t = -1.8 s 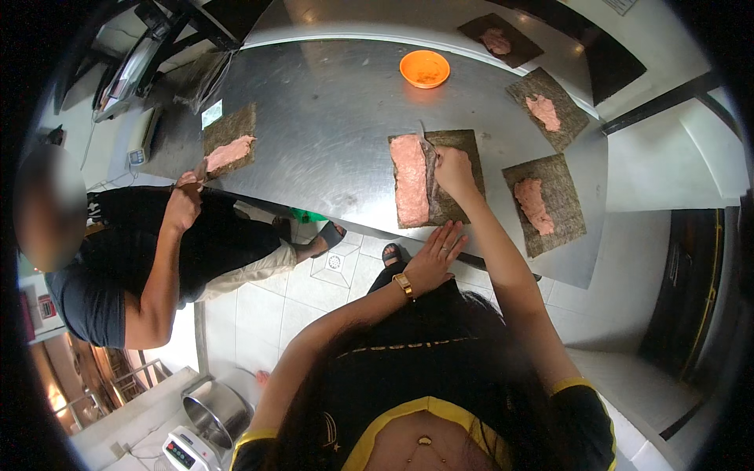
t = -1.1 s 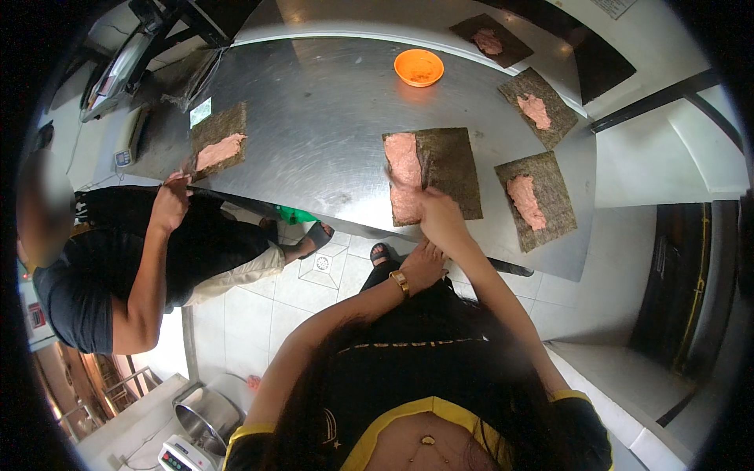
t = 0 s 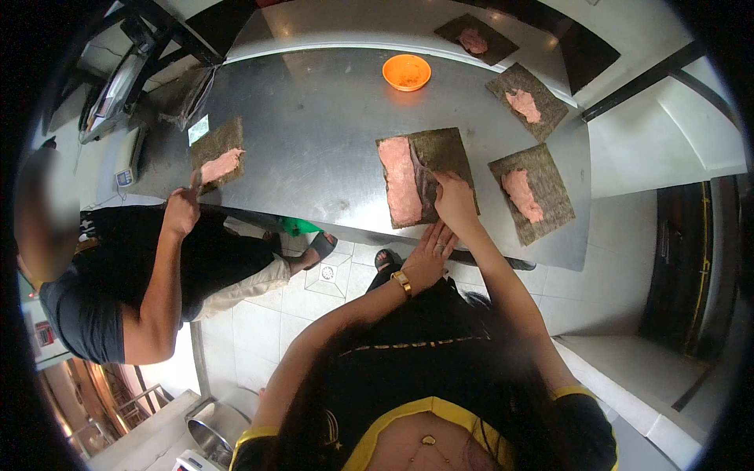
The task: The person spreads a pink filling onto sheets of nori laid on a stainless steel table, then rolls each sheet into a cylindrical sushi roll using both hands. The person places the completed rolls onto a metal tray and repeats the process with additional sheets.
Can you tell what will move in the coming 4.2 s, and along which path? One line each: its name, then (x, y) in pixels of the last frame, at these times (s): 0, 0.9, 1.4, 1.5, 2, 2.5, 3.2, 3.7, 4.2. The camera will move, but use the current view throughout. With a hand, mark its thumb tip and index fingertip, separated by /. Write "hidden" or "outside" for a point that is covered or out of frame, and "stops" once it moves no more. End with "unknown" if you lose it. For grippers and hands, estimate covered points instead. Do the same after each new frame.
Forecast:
small metal spoon: (424, 166) (399, 157) (405, 177) (398, 198) (402, 218) (426, 154) (429, 221) (418, 231) (408, 233)
right hand: (439, 188)/(433, 172) (413, 173)/(412, 168) (425, 202)/(418, 188) (426, 207)/(422, 198) (431, 225)/(425, 216) (445, 162)/(435, 156) (449, 238)/(445, 232) (442, 259)/(438, 245) (430, 253)/(428, 235)

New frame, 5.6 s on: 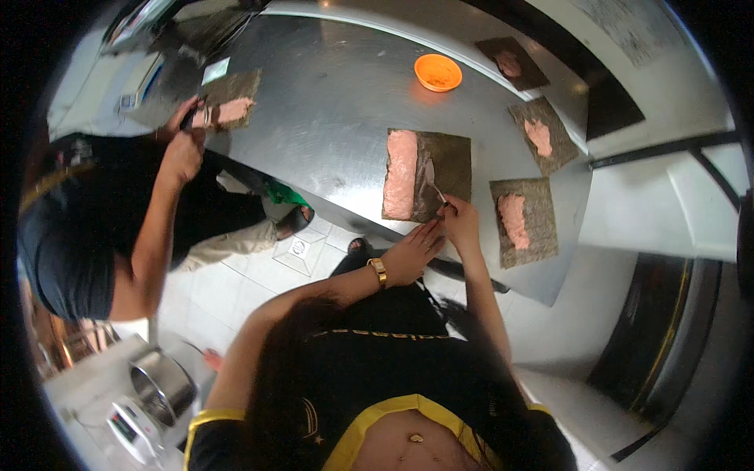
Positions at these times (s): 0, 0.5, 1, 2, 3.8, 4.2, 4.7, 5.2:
small metal spoon: (437, 190) (436, 147) (433, 122) (549, 203) (418, 143) (405, 212) (407, 207) (402, 216)
left hand: (422, 268)/(442, 240) (428, 262)/(447, 234) (429, 264)/(448, 234) (383, 228)/(391, 218) (383, 223)/(376, 244) (381, 219)/(377, 241) (365, 217)/(368, 236) (350, 180)/(359, 186)
right hand: (448, 206)/(441, 196) (451, 159)/(442, 155) (453, 116)/(439, 116) (547, 227)/(546, 217) (441, 155)/(433, 146) (431, 218)/(418, 208) (430, 225)/(420, 213) (429, 234)/(419, 221)

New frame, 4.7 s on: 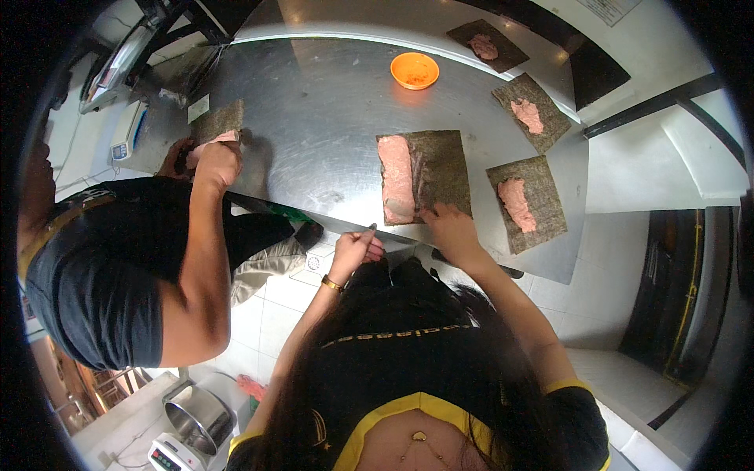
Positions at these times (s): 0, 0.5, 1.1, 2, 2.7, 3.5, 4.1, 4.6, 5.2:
nori sheet with pink filling: (424, 177) (424, 177) (424, 177) (429, 180) (430, 178) (439, 180) (445, 180) stops
small metal spoon: (409, 211) (406, 221) (559, 217) (565, 223) stops
left hand: (372, 227)/(379, 245) (351, 194)/(361, 198) (356, 188)/(366, 193) (361, 182)/(373, 187) (381, 158)/(390, 165) (411, 164)/(401, 150) (416, 159)/(405, 147) (424, 157)/(414, 145) (406, 169)/(432, 159)
right hand: (435, 224)/(424, 213) (436, 233)/(424, 222) (560, 228)/(563, 220) (388, 233)/(392, 226) (398, 229)/(403, 224) (428, 227)/(433, 222) (415, 219)/(420, 196) (416, 206)/(426, 185) (421, 196)/(431, 180)

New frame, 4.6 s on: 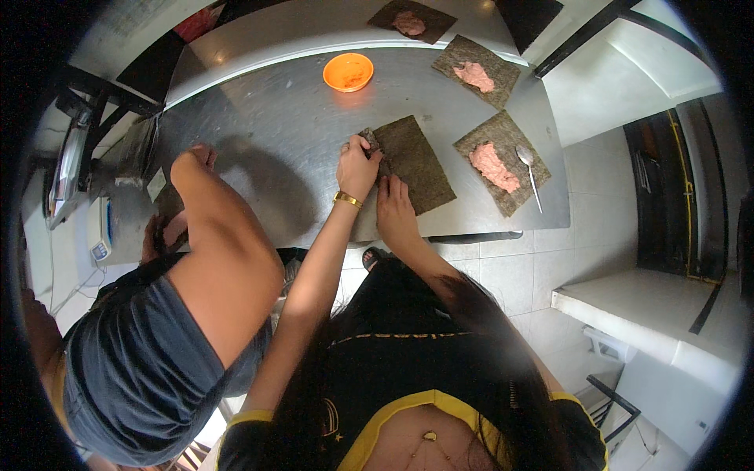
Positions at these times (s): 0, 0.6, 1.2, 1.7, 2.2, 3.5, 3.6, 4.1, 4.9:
nori sheet with pink filling: (405, 167) (406, 166) (404, 163) (405, 162) (392, 168) (391, 173) stops
left hand: (376, 154)/(363, 146) (363, 173)/(385, 155) (369, 167)/(383, 153) (370, 157)/(381, 150) (362, 191)/(367, 176) (350, 201)/(353, 186) (349, 200)/(353, 186) (349, 199)/(353, 183) (355, 194)/(362, 181)
right hand: (384, 204)/(387, 181) (386, 193)/(390, 175) (389, 191)/(394, 174) (398, 197)/(399, 178) (404, 200)/(398, 181) (389, 198)/(381, 185) (396, 198)/(387, 185) (433, 201)/(427, 182) (410, 197)/(403, 180)

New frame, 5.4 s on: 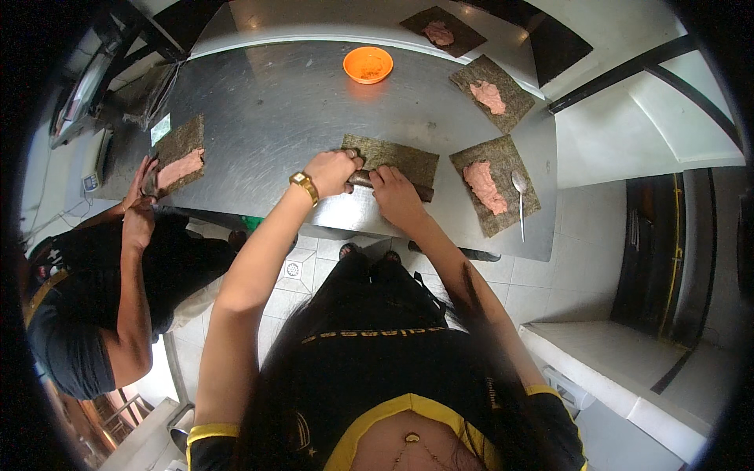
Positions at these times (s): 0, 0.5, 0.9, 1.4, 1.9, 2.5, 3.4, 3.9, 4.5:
nori sheet with pink filling: (386, 170) (385, 173) (387, 168) (385, 168) (387, 167) (385, 164) (388, 154) (378, 148) (379, 154)
left hand: (347, 181)/(352, 169) (345, 177)/(352, 169) (344, 175)/(354, 159) (345, 175)/(346, 166) (347, 174)/(355, 158) (356, 166)/(353, 165) (372, 151)/(368, 149) (367, 145)/(362, 144) (370, 151)/(365, 149)
right hand: (379, 191)/(376, 177) (419, 199)/(416, 181) (383, 185)/(379, 170) (403, 186)/(399, 170) (395, 184)/(393, 169) (380, 172)/(379, 162) (385, 162)/(374, 146) (384, 159)/(373, 143) (378, 163)/(369, 150)

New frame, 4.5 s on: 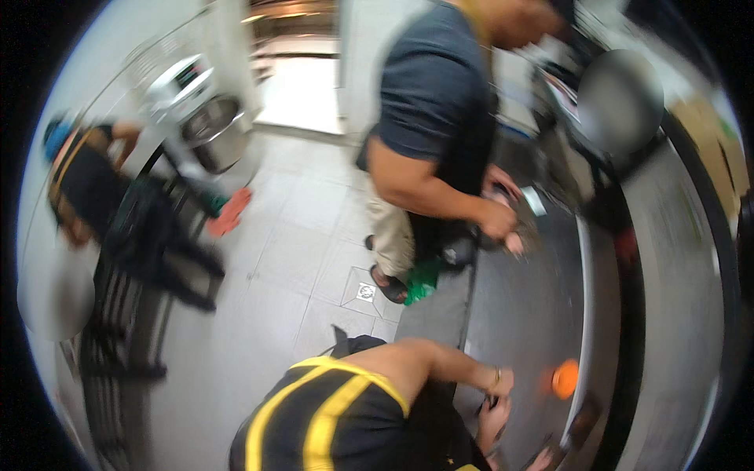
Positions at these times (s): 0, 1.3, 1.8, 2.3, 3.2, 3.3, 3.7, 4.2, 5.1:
left hand: (494, 394)/(495, 390) (475, 371)/(488, 370) (473, 367)/(487, 365) (476, 376)/(491, 374) (490, 375)/(508, 381) (488, 379)/(509, 385) (480, 392)/(503, 397) (479, 393)/(502, 398) (480, 400)/(501, 398)
right hand: (488, 402)/(498, 395) (477, 423)/(488, 418) (479, 408)/(491, 400) (481, 396)/(487, 392) (477, 405)/(488, 404) (485, 405)/(492, 407) (502, 406)/(510, 403) (554, 397)/(560, 384) (555, 386)/(559, 382)

